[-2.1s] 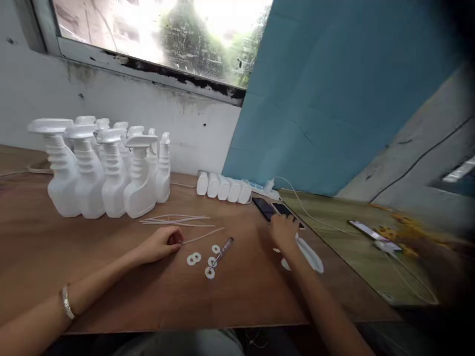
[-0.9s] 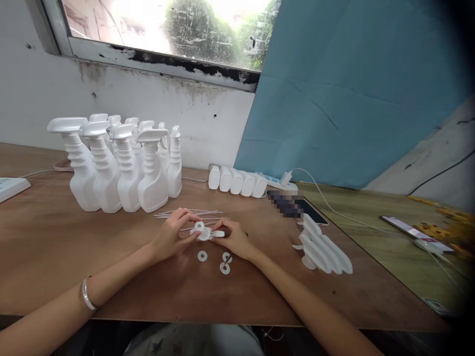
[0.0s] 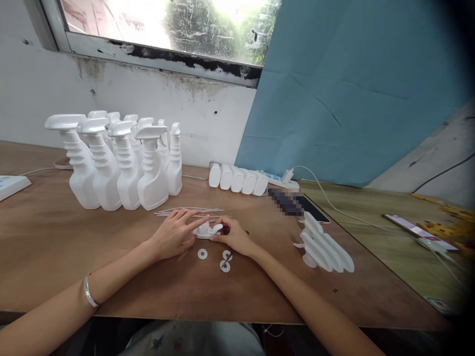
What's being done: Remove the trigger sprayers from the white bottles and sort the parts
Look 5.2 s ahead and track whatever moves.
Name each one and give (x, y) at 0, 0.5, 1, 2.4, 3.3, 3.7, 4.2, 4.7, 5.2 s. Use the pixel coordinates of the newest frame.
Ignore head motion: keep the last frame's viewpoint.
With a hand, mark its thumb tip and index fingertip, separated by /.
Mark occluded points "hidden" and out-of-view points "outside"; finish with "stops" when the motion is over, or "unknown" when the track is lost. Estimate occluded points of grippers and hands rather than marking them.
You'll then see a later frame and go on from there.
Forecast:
thin white dip tube: hidden hidden hidden (211, 223) (241, 193) (242, 192) (217, 196) (207, 198) (211, 195)
left hand: (193, 233)/(209, 219) (197, 237)/(203, 229) (198, 236)/(201, 234) (203, 238)/(201, 238) (204, 239)/(208, 226) (205, 241)/(207, 228) (205, 241)/(207, 228) (205, 241)/(205, 230) (204, 241)/(203, 231)
right hand: (210, 239)/(215, 230) (208, 244)/(208, 226) (205, 239)/(204, 234) (223, 221)/(224, 223) (213, 221)/(212, 220) (213, 222)/(211, 220) (207, 223)/(206, 226) (207, 226)/(204, 230) (189, 186)/(195, 179)

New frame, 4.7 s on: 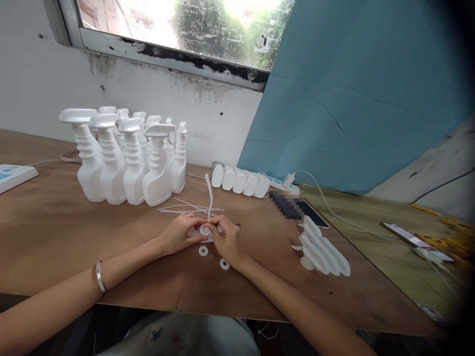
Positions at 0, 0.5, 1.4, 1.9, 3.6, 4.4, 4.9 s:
white trigger sprayer head: (206, 234) (211, 235) (209, 235) (211, 235) (211, 236) (210, 233) (174, 199)
white plastic bottle: (217, 176) (217, 176) (217, 176) (219, 170) (270, 41) (221, 186) (231, 164)
thin white dip tube: (211, 197) (215, 195) (216, 197) (223, 192) (215, 204) hidden hidden
left hand: (207, 239)/(208, 228) (206, 239)/(205, 229) (205, 238)/(207, 227) (204, 239)/(206, 228) (205, 239)/(206, 228) (206, 236)/(207, 230) (181, 194)/(184, 192)
right hand: (210, 225)/(207, 228) (194, 185)/(199, 178) (149, 175)/(157, 158) (210, 173)/(215, 160) unknown

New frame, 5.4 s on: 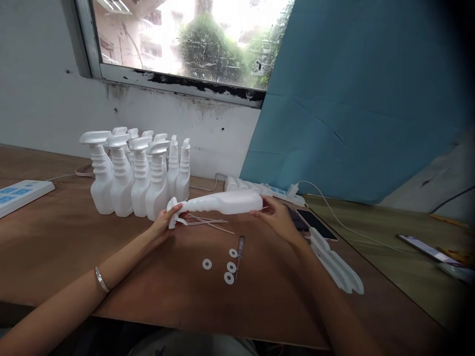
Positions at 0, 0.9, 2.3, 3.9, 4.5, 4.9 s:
white trigger sprayer head: (174, 212) (180, 219) (182, 220) (187, 228) (211, 151) (204, 150)
white plastic bottle: (230, 203) (232, 207) (232, 219) (240, 225) (211, 190) (196, 187)
left hand: (183, 206)/(186, 208) (191, 214)/(191, 216) (195, 220)/(192, 219) (197, 235)/(195, 224) (186, 232)/(188, 213) (186, 235)/(193, 217)
right hand: (252, 210)/(254, 200) (253, 214)/(258, 209) (254, 209)/(247, 213) (195, 241)/(194, 228) (204, 158)/(210, 161) (196, 160)/(206, 156)

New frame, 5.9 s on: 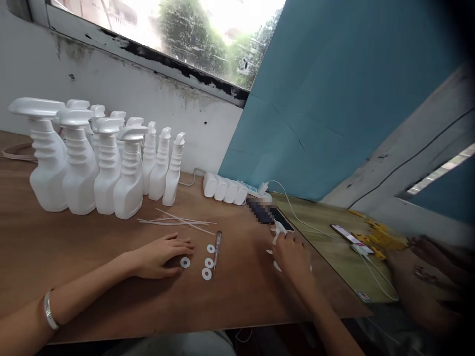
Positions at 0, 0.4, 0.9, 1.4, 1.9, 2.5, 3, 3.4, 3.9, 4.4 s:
white trigger sprayer head: (280, 230) (252, 244) (198, 219) (190, 238) (189, 239) (183, 245) (182, 246) (187, 248) (190, 247) (190, 244)
thin white dip tube: hidden hidden hidden hidden hidden hidden hidden hidden (190, 228) (227, 194)
white ring gasket: (185, 262) (184, 262) (183, 257) (181, 233) (180, 234) hidden hidden hidden hidden hidden
left hand: (179, 269)/(199, 253) (185, 266)/(185, 264) (184, 261)/(185, 256) (185, 233)/(186, 229) (187, 243)/(186, 232) (186, 257)/(179, 248) (187, 257)/(181, 255) (186, 260)/(179, 252) (186, 256)/(184, 252) (187, 252)/(189, 245)
right hand: (280, 242)/(282, 240) (259, 240)/(258, 244) (200, 227)/(200, 209) (190, 243)/(194, 238) (188, 246)/(188, 231) (186, 253)/(184, 246) (187, 251)/(183, 247) (189, 256)/(187, 245) (199, 233)/(199, 231) (212, 216)/(211, 216)

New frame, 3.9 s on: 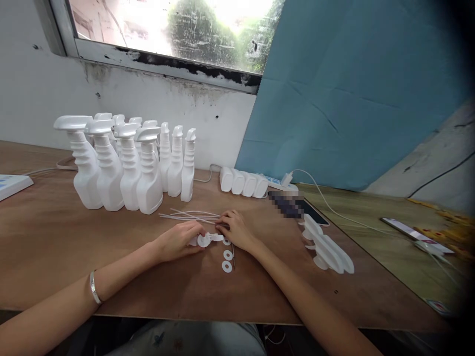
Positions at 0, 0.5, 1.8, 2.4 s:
thin white dip tube: (208, 222) (242, 185) (213, 191) (206, 192)
left hand: (204, 247)/(202, 243) (204, 243)/(206, 237) (204, 238)/(205, 230) (204, 236)/(205, 231)
right hand: (217, 227)/(217, 225) (228, 208)/(227, 208) (204, 223)/(204, 225) (203, 223)/(204, 227)

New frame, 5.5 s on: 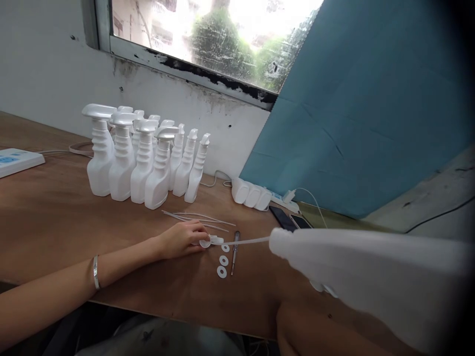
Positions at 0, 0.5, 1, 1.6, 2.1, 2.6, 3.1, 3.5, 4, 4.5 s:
white trigger sprayer head: (211, 240) (208, 235) (208, 239) (184, 219) (176, 209) (177, 212) stops
white plastic bottle: hidden hidden hidden (238, 170) (234, 204) (232, 202) (235, 202) (237, 206) (237, 203) (237, 209)
left hand: (205, 248)/(208, 244) (204, 241)/(206, 235) (206, 238)/(205, 216) (193, 203)/(190, 201) (190, 202)/(186, 200) (192, 205)/(187, 204) (194, 209)/(190, 206) stops

